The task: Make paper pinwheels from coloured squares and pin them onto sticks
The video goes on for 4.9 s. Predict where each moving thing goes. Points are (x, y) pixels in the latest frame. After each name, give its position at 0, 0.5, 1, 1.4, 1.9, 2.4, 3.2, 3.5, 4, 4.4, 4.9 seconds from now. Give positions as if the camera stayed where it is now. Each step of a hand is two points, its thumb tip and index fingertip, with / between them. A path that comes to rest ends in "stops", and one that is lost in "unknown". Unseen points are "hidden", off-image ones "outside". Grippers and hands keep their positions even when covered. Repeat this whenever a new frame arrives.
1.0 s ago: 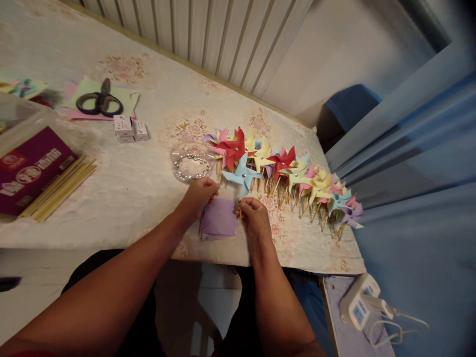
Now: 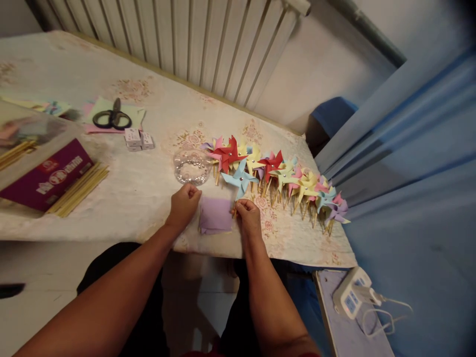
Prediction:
light blue paper pinwheel on a stick: (239, 181) (253, 196) (250, 199) (251, 200) (250, 199) (249, 199) (249, 198) (249, 199) (248, 199) (248, 202) (249, 205)
left hand: (199, 193)/(196, 197) (176, 208)/(176, 208) stops
right hand: (235, 204)/(235, 204) (253, 223)/(250, 222) stops

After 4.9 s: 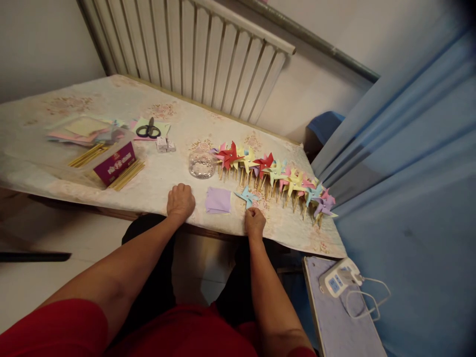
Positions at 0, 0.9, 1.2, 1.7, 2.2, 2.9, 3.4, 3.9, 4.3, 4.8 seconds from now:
left hand: (190, 193)/(190, 193) (190, 194)/(190, 194) (190, 194)/(190, 194) (189, 194)/(190, 194) (226, 198)/(227, 190) (227, 206)/(227, 194) (225, 207)/(224, 195) (221, 205)/(220, 193) stops
right hand: (250, 212)/(247, 211) (265, 209)/(263, 210) (265, 209)/(263, 211) (265, 209)/(264, 211) (265, 209)/(264, 211) (265, 209)/(264, 211) (265, 209)/(264, 211) (265, 209)/(264, 211) (268, 209)/(265, 207) (214, 218)/(218, 202)

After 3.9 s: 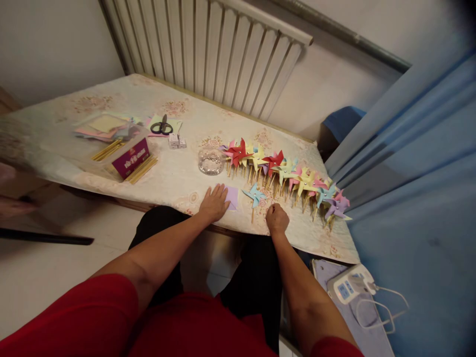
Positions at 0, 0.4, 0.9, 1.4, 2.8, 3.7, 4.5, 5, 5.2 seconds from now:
left hand: (229, 201)/(227, 190) (226, 201)/(226, 189) (225, 200)/(226, 189) (222, 199)/(222, 187) (211, 197)/(215, 192) stops
right hand: (273, 207)/(272, 209) (276, 207)/(273, 206) (221, 213)/(226, 198) stops

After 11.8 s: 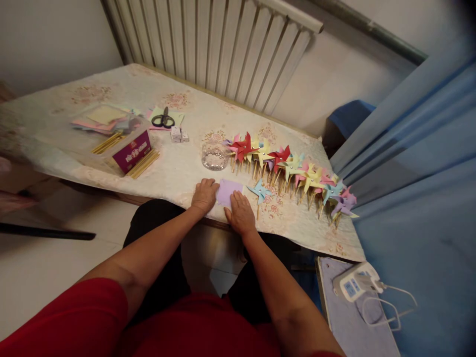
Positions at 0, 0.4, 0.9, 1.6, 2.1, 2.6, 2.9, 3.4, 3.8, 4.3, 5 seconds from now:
left hand: (215, 191)/(220, 187) (215, 189)/(221, 184) (214, 189)/(219, 186) (211, 189)/(216, 188) (212, 189)/(217, 188) (214, 189)/(217, 188) (215, 189)/(219, 187) (221, 191)/(222, 187) (221, 190)/(222, 183) (232, 194)/(234, 187) (228, 197)/(232, 187)

